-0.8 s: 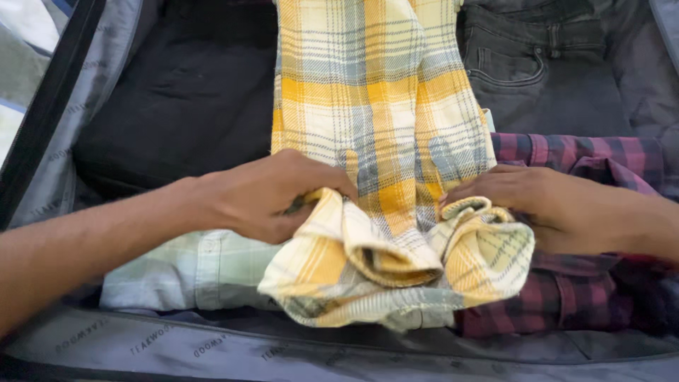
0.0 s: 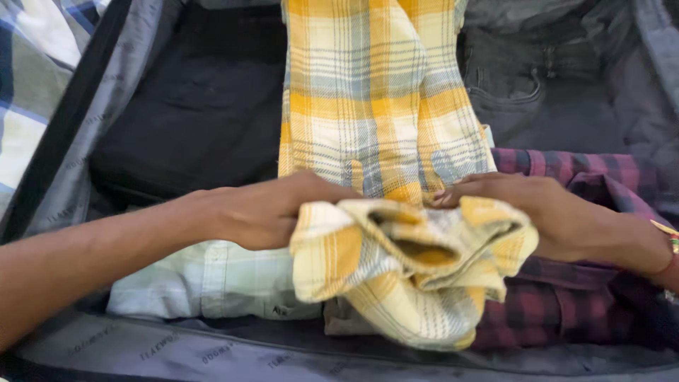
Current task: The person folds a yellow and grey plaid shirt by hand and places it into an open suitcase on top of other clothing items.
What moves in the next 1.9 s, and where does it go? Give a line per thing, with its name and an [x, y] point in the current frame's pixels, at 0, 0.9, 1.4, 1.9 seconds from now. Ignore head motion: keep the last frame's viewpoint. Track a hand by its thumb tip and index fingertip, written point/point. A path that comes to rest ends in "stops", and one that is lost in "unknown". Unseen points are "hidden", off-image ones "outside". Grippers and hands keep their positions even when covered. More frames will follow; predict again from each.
yellow and grey plaid shirt: [388, 170] [380, 73] [383, 62] [385, 67]
left hand: [348, 239]/[384, 210] [314, 70]/[329, 84] [308, 45]/[319, 63] [320, 64]/[308, 73]
right hand: [478, 242]/[447, 196] [454, 81]/[444, 91] [457, 67]/[444, 75] [444, 75]/[452, 84]

